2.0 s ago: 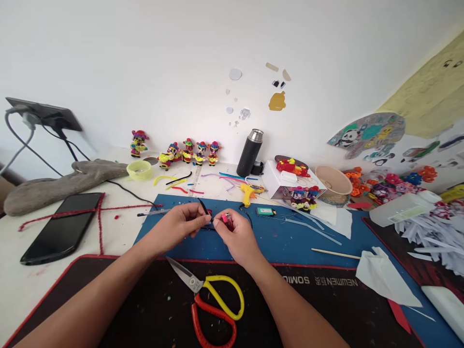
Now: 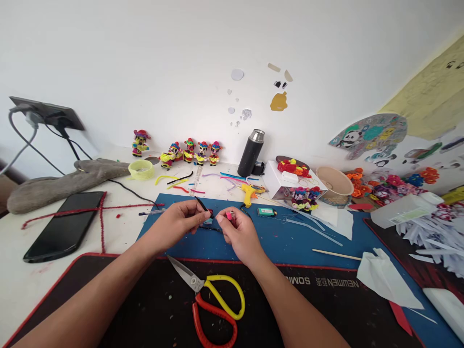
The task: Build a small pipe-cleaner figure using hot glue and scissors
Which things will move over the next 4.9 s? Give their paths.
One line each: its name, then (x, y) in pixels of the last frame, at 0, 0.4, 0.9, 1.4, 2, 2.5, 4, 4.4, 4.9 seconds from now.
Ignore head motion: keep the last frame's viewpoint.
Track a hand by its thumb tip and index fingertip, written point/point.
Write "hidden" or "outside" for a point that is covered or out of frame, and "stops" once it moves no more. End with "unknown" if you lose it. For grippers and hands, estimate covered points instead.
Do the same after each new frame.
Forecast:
pink lighter: (231, 217) (228, 217) (231, 219) (227, 223) (231, 220) (229, 222) hidden (226, 222) (223, 226)
short black pipe cleaner: (202, 206) (204, 206) (201, 204) (204, 210) (203, 207) (207, 206) (210, 208) (211, 209) (213, 212)
left hand: (214, 213)/(203, 222) (216, 215)/(205, 224) (214, 213)/(201, 223) (216, 217)/(203, 227) (217, 212)/(203, 222) (216, 214)/(203, 221) (215, 209)/(210, 211) (214, 211)/(210, 213) (215, 214)/(213, 215)
right hand: (217, 214)/(218, 220) (215, 215)/(217, 221) (216, 218)/(216, 215) (214, 222)/(214, 221) (217, 218)/(216, 215) (215, 220)/(215, 220) (222, 210)/(225, 229) (215, 218)/(226, 235) (214, 223)/(224, 237)

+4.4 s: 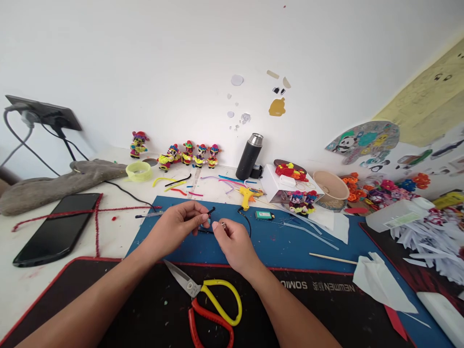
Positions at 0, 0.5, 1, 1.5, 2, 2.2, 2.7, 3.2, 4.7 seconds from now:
pink lighter: (223, 226) (220, 230) (221, 228) (221, 228) (221, 228) (221, 228) (224, 225) (229, 217) (233, 217)
short black pipe cleaner: (209, 213) (210, 216) (214, 219) stops
left hand: (212, 215)/(207, 216) (213, 218)/(210, 219) (215, 221)/(212, 225) (216, 223)/(213, 227) (216, 223)/(213, 228) (216, 222)/(213, 228) (216, 221)/(212, 227) (212, 219)/(210, 223) (213, 221)/(213, 227)
right hand: (212, 222)/(224, 239) (211, 227)/(221, 241) (212, 228)/(214, 241) (212, 228)/(208, 239) (211, 228)/(208, 240) (212, 227)/(210, 240) (213, 223)/(222, 237) (217, 215)/(218, 221) (220, 214)/(218, 217)

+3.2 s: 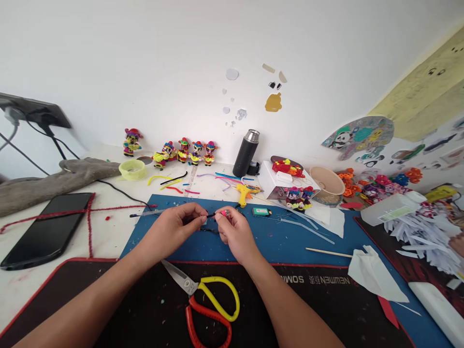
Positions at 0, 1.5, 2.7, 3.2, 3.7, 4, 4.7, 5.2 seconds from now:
pink lighter: (226, 214) (229, 214) (217, 223) (197, 246) (190, 254) (187, 252) stops
short black pipe cleaner: (210, 216) (209, 218) (201, 208) (196, 201) (198, 202) (202, 208) stops
left hand: (209, 216)/(207, 220) (209, 218)/(210, 225) (204, 208)/(202, 216) (198, 202)/(198, 196) (200, 204)/(198, 204) (203, 210)/(201, 210) (203, 208)/(201, 211) (199, 208)/(199, 211)
right hand: (214, 212)/(215, 218) (217, 211)/(215, 214) (205, 221)/(205, 225) (186, 251)/(185, 245) (195, 242)/(195, 245) (189, 252)/(191, 250) (194, 242)/(191, 245) (194, 297)/(199, 275)

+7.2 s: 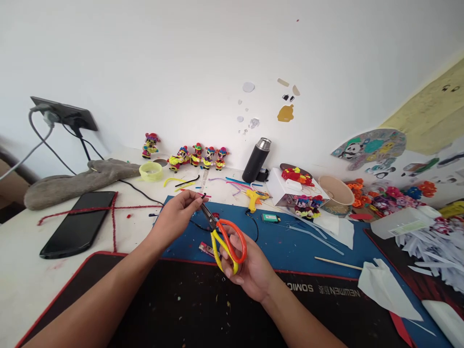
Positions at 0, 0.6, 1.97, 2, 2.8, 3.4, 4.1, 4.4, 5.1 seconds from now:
scissors with red and yellow handles: (219, 232) (219, 236) (228, 239) (228, 239) (228, 239) (228, 239) (229, 241) (237, 248) (241, 261)
short black pipe cleaner: (202, 197) (196, 190) (212, 205) (213, 205) (213, 207) (214, 208) (214, 210) (221, 216) hidden
left hand: (209, 197)/(202, 203) (198, 191)/(194, 197) (209, 203)/(208, 208) (208, 203)/(208, 208) (209, 204)/(209, 209) (210, 205)/(209, 210) (211, 206)/(211, 211) (218, 214)/(220, 217) (229, 227)/(229, 232)
right hand: (230, 233)/(220, 230) (219, 228)/(203, 233) (221, 230)/(214, 238) (221, 231)/(214, 238) (220, 231)/(217, 239) (219, 231)/(216, 239) (215, 235)/(219, 241) (222, 247)/(226, 251) (233, 261)/(232, 262)

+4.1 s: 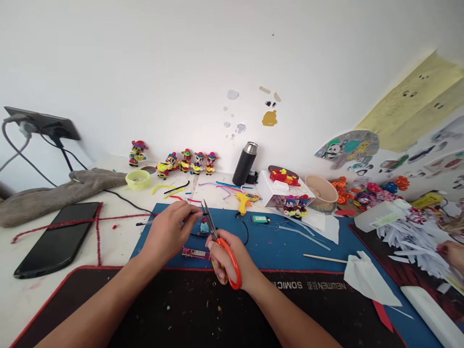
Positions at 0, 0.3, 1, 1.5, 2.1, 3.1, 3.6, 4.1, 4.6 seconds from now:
scissors with red and yellow handles: (219, 245) (226, 251) (231, 264) (231, 263) (230, 263) (220, 282) (192, 305) (187, 305) (188, 305)
short black pipe cleaner: (203, 215) (210, 221) hidden hidden hidden (193, 212) hidden hidden hidden
left hand: (199, 212)/(200, 216) (207, 219)/(209, 221) (219, 231)/(220, 236) (218, 233)/(219, 239) (219, 235)/(217, 240) (193, 212)/(195, 213) (195, 214)/(197, 212) (192, 210)/(193, 211) (195, 213)/(197, 213)
right hand: (203, 240)/(208, 246) (210, 251)/(215, 255) (223, 265)/(223, 266) (224, 266)/(222, 264) (223, 267)/(222, 265) (206, 286)/(206, 288) (174, 340)/(190, 307) (188, 310)/(193, 292) (256, 239)/(254, 240)

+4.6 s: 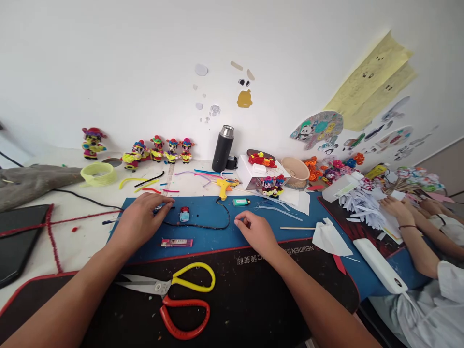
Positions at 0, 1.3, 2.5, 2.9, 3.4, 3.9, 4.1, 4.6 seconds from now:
left hand: (171, 203)/(174, 204) (197, 216)/(197, 219) (155, 194)/(189, 193) (151, 193)/(187, 191) (156, 190)/(189, 195) (175, 194)/(179, 201) (185, 203)/(182, 211) (193, 211)/(189, 214)
right hand: (237, 220)/(235, 222) (210, 219)/(214, 223) (173, 227)/(167, 230) (175, 230)/(169, 231) (172, 232)/(171, 235) (179, 212)/(183, 217) (190, 209)/(194, 214) (193, 209)/(195, 213)

